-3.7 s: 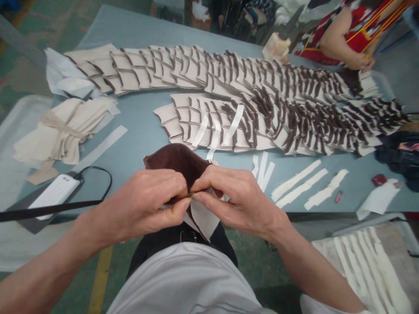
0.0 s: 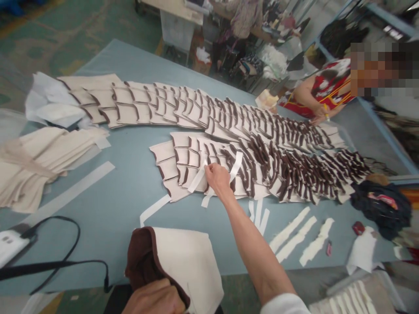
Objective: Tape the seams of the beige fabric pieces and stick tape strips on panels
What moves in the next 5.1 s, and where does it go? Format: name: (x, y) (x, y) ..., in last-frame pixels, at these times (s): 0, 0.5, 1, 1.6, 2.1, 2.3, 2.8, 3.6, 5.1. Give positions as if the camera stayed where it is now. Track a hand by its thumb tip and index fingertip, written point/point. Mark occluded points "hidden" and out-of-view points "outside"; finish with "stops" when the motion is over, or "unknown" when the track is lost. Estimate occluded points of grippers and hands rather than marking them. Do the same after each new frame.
beige fabric piece with brown lining: hidden (169, 248) (173, 275) outside outside outside outside outside outside
white tape strip: (197, 179) (195, 177) (215, 207) (189, 264) (193, 296) outside (214, 304) outside (188, 313)
right hand: (206, 167)/(207, 170) (203, 167)/(203, 171) (214, 222)/(212, 226) (216, 278)/(212, 298) outside/(196, 304) outside/(201, 312) (222, 302)/(214, 292) outside outside

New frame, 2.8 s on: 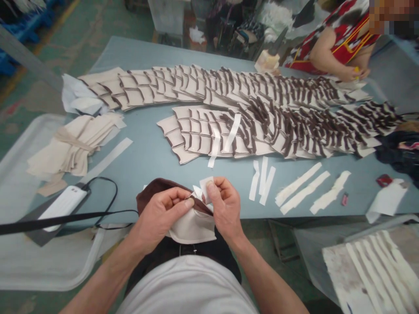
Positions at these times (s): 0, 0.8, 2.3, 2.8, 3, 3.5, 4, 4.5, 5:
beige fabric piece with brown lining: (180, 212) (179, 207) (182, 199) (181, 195) (181, 192) (179, 189) (169, 186) (176, 187) (167, 191)
white tape strip: (205, 188) (193, 196) (187, 191) (192, 191) (189, 186) (194, 195) (190, 195) (197, 196) (190, 197)
left hand: (197, 200)/(191, 205) (186, 186)/(180, 205) (178, 179)/(176, 198) (183, 187)/(181, 192) (182, 184)/(181, 190) (176, 183)/(178, 187) (181, 181)/(179, 187) (178, 174)/(176, 177) (169, 174)/(177, 177)
right hand: (207, 179)/(208, 189) (191, 192)/(199, 199) (183, 186)/(193, 195) (186, 181)/(196, 187) (187, 179)/(195, 186) (181, 177)/(190, 183) (184, 173)/(191, 181) (182, 162)/(191, 173) (172, 170)/(165, 159)

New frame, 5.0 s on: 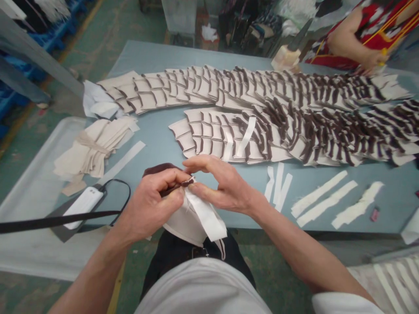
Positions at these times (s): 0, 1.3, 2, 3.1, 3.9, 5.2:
beige fabric piece with brown lining: (184, 209) (186, 228) (198, 230) (199, 223) (204, 270) (231, 262)
white tape strip: (206, 214) (207, 246) (210, 263) (211, 258) (228, 311) outside
left hand: (185, 191)/(193, 192) (185, 206)/(191, 204) (186, 216)/(192, 214) (196, 217)/(190, 230) (207, 254)/(194, 251) (234, 238)/(221, 260)
right hand: (189, 186)/(182, 173) (199, 207)/(205, 213) (207, 222)/(204, 223) (214, 211)/(206, 216) (216, 249)/(219, 247) (240, 253)/(247, 250)

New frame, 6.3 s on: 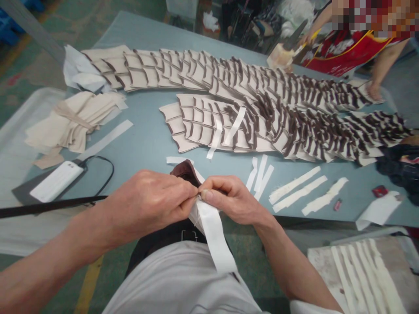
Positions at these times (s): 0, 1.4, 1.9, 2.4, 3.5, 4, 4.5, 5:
white tape strip: (215, 237) (205, 237) (206, 236) (205, 232) (204, 229) (207, 229) (204, 234) (204, 238)
right hand: (198, 194)/(203, 205) (199, 201)/(199, 206) (201, 199)/(202, 204) (202, 197)/(201, 203) (193, 193)/(196, 197) (199, 197)/(199, 204) (198, 199)/(199, 206) (197, 202)/(197, 209)

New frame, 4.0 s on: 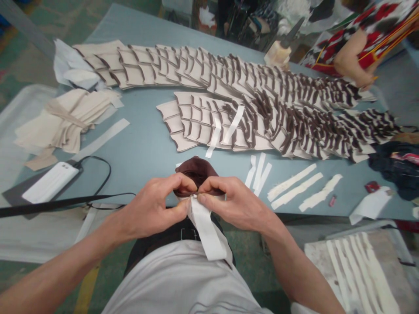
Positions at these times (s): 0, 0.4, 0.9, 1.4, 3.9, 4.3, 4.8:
beige fabric piece with brown lining: (198, 201) (195, 206) (196, 207) (193, 204) (176, 178) (165, 172) (145, 171)
white tape strip: (209, 229) (207, 235) (207, 238) (212, 247) (189, 190) (186, 195) (160, 188)
left hand: (186, 197)/(192, 196) (194, 192)/(177, 209) (191, 203)/(182, 213) (192, 207)/(185, 222) (179, 146)/(162, 174) (157, 138)/(159, 172) (157, 177)/(128, 184)
right hand: (201, 197)/(200, 204) (200, 199)/(201, 206) (199, 202)/(199, 209) (201, 210)/(207, 216) (174, 152)/(193, 168) (173, 134)/(195, 159) (151, 157)/(166, 173)

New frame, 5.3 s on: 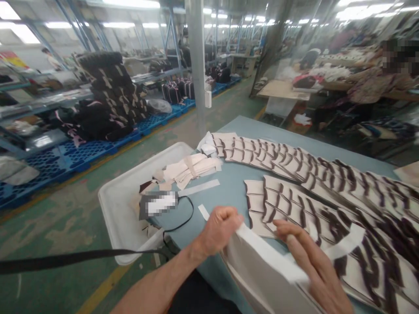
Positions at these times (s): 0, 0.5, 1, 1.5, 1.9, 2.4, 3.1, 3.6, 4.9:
beige fabric piece with brown lining: (262, 275) (151, 142) hidden hidden hidden hidden hidden hidden hidden
white tape strip: (270, 254) (146, 127) hidden hidden hidden hidden hidden hidden hidden
beige fabric piece with brown lining: (255, 208) (255, 208) (255, 208) (255, 208) (261, 198) (302, 238) (300, 267) outside outside
left hand: (248, 217)/(226, 229) (130, 131)/(127, 147) (187, 181)/(185, 180) (258, 215)/(255, 213) (264, 215)/(259, 210) (286, 218)/(275, 218) (282, 247)/(273, 259) (332, 303)/outside (265, 304)/outside
right hand: (287, 240)/(278, 232) (287, 259)/(282, 263) (260, 264)/(258, 276) (251, 295)/(250, 309) (271, 308)/outside (306, 295)/(322, 284) (292, 280)/(300, 280) (355, 310)/(330, 311) (267, 308)/(264, 312)

